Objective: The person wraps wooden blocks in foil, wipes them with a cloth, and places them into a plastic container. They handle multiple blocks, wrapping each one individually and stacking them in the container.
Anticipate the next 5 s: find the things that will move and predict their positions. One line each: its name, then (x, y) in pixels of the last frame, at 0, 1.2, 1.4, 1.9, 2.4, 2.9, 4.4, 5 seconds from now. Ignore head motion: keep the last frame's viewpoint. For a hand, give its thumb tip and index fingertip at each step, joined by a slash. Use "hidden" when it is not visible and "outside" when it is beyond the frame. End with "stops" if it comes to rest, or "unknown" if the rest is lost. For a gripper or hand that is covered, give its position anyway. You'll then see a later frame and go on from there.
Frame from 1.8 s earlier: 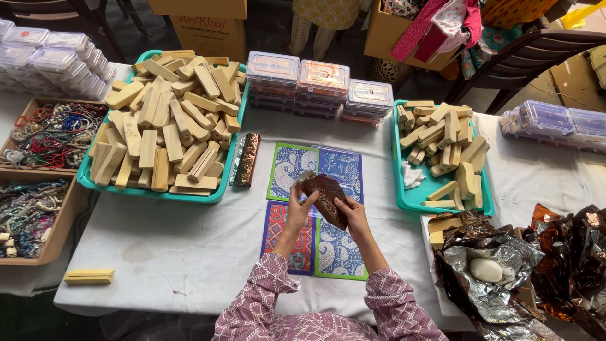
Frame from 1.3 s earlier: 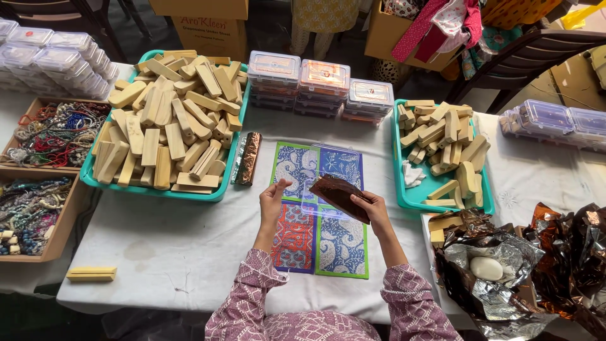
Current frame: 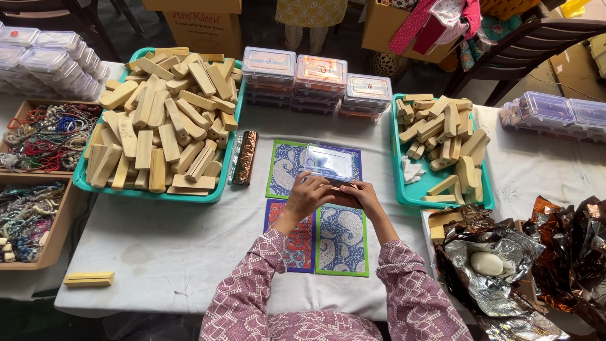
copper foil sheet: (342, 196) (330, 203) (325, 203) (321, 205) (322, 206) (323, 207) (311, 206) (312, 204)
clear plastic container with hinged lid: (329, 192) (330, 200) (328, 201) (320, 202) (320, 202) (320, 202) (313, 199) (317, 193)
left hand: (330, 195)/(328, 183) (328, 209)/(327, 195) (323, 209)/(321, 194) (317, 211)/(306, 198) (315, 220)/(307, 191) (314, 218)/(307, 197) (310, 221)/(307, 193) (254, 164)/(241, 149)
right hand: (343, 186)/(341, 187) (330, 209)/(332, 194) (329, 209)/(332, 195) (325, 217)/(327, 196) (332, 217)/(332, 195) (339, 203)/(334, 188) (322, 216)/(319, 197) (323, 216)/(320, 196)

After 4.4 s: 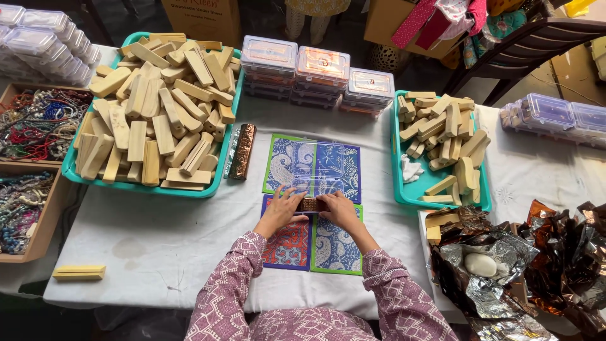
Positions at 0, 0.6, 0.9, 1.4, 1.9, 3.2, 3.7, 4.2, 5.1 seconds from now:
copper foil sheet: (311, 205) (312, 200) (314, 200) hidden hidden (324, 204) stops
copper foil sheet: (242, 152) (248, 143) (254, 152) (322, 174) (325, 176) (333, 201) (325, 194) (324, 188) (322, 189)
left hand: (308, 220)/(306, 191) (253, 159)/(240, 143) (258, 157)/(238, 147) (312, 186)/(301, 175) (317, 187)/(313, 172) (315, 216)/(322, 195) (318, 201)/(322, 177) (316, 196)/(317, 178) (319, 194)/(316, 180)
right hand: (321, 215)/(319, 195) (321, 215)/(319, 195) (320, 215)/(319, 189) (334, 180)/(324, 179) (336, 184)/(327, 182) (342, 186)/(344, 179) (332, 201)/(329, 180) (334, 194)/(328, 177) (334, 192)/(332, 181)

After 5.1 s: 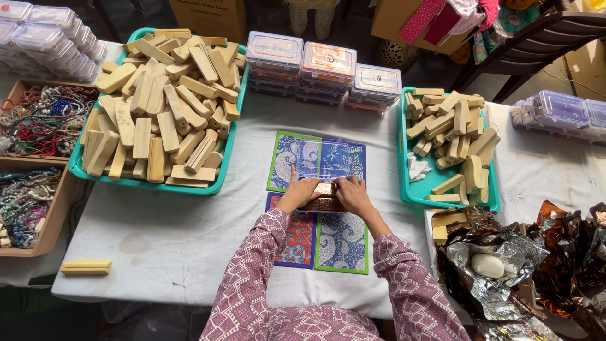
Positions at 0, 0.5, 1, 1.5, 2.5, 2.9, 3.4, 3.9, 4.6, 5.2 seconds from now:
left hand: (322, 194)/(319, 180) (321, 194)/(320, 178) (312, 193)/(316, 180) (310, 193)/(314, 181) (312, 194)/(305, 179) (305, 190)/(305, 179) (297, 183)/(294, 175) (291, 171)/(296, 170) (304, 194)/(311, 179) (313, 222)/(313, 184)
right hand: (336, 192)/(334, 181) (339, 191)/(335, 182) (345, 191)/(340, 182) (347, 192)/(342, 174) (324, 204)/(329, 181) (324, 206)/(331, 181) (325, 200)/(333, 179) (365, 165)/(354, 163) (344, 192)/(340, 180) (326, 224)/(333, 185)

